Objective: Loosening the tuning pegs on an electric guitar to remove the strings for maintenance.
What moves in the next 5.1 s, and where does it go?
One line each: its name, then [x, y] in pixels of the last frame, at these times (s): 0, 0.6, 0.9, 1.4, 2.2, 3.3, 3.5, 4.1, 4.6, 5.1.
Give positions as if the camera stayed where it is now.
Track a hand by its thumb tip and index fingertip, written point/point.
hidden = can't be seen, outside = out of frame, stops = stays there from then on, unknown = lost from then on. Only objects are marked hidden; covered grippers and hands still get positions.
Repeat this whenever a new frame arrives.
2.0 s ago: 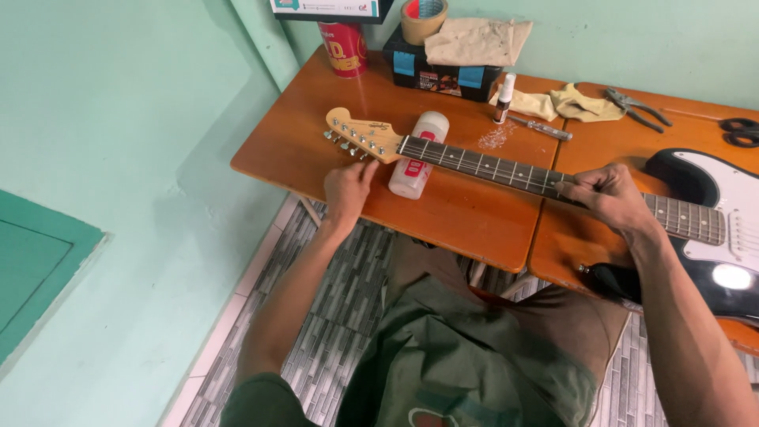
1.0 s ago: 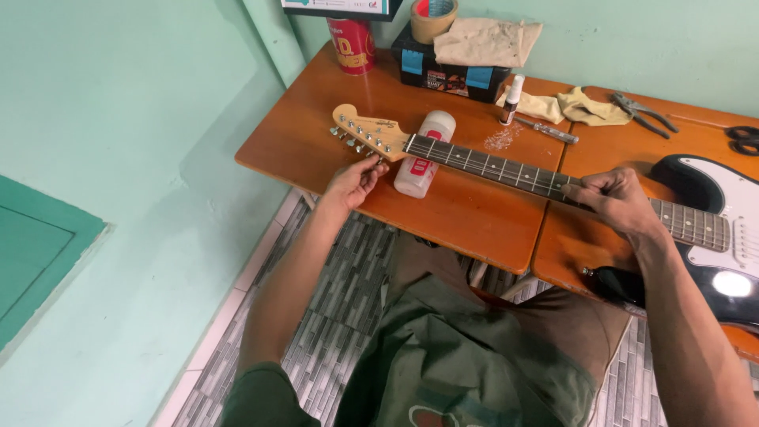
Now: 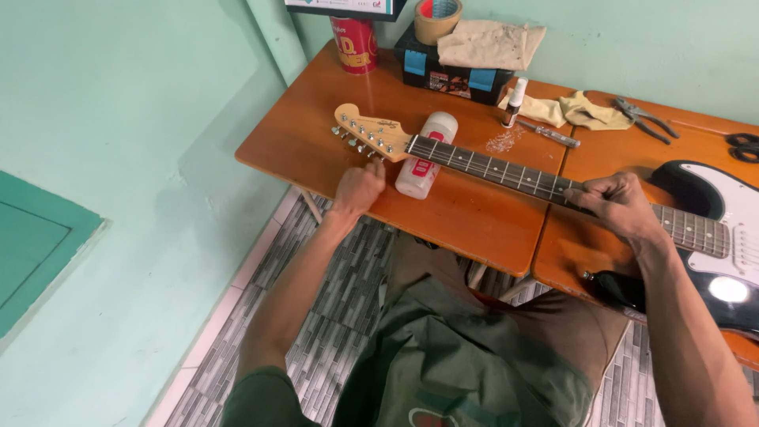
left hand: [377, 167]/[375, 173] [384, 163]/[384, 168] [384, 165]/[375, 177] [382, 167]/[384, 166] [378, 165]/[377, 175] [382, 162]/[385, 162] [381, 168]/[383, 166] [385, 165]/[385, 170] [394, 144]/[391, 147] [385, 145]/[395, 143]

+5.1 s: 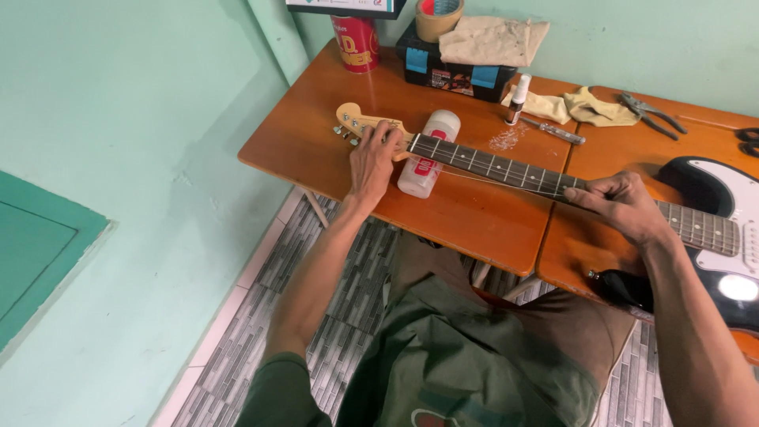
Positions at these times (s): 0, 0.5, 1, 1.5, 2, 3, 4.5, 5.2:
metal guitar string: [562, 197] [560, 200] [548, 254] [524, 286] [531, 292] [594, 280] [600, 294] [613, 282]
left hand: [386, 144]/[396, 142] [414, 152]/[416, 150] [397, 147]/[395, 148] [456, 203]/[455, 201] [467, 218]/[478, 211] [470, 228]/[472, 234] [476, 247]/[477, 252] [471, 246]/[479, 244]
right hand: [568, 194]/[618, 208] [564, 197]/[614, 210] [564, 205]/[575, 212] [466, 209]/[468, 201] [482, 220]/[484, 213] [491, 233]/[488, 231] [493, 254]/[491, 260] [491, 257]/[497, 257]

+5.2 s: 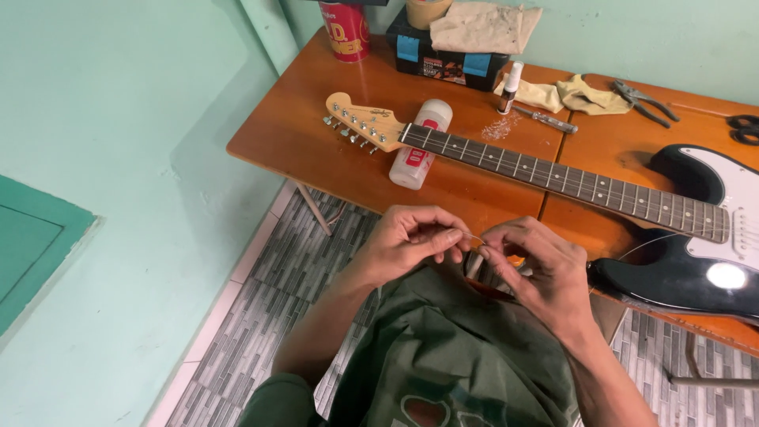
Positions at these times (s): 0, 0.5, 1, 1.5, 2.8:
metal guitar string: [602, 269] [600, 271] [600, 273] [599, 275] [563, 314]
left hand: [460, 236]/[469, 234] [464, 243]/[471, 245] [465, 246]/[472, 249] [464, 257]/[463, 271] [441, 254]/[452, 256]
right hand: [480, 246]/[486, 246] [482, 258]/[479, 258] [484, 247]/[484, 248] [489, 261]/[476, 259] [457, 273]/[454, 268]

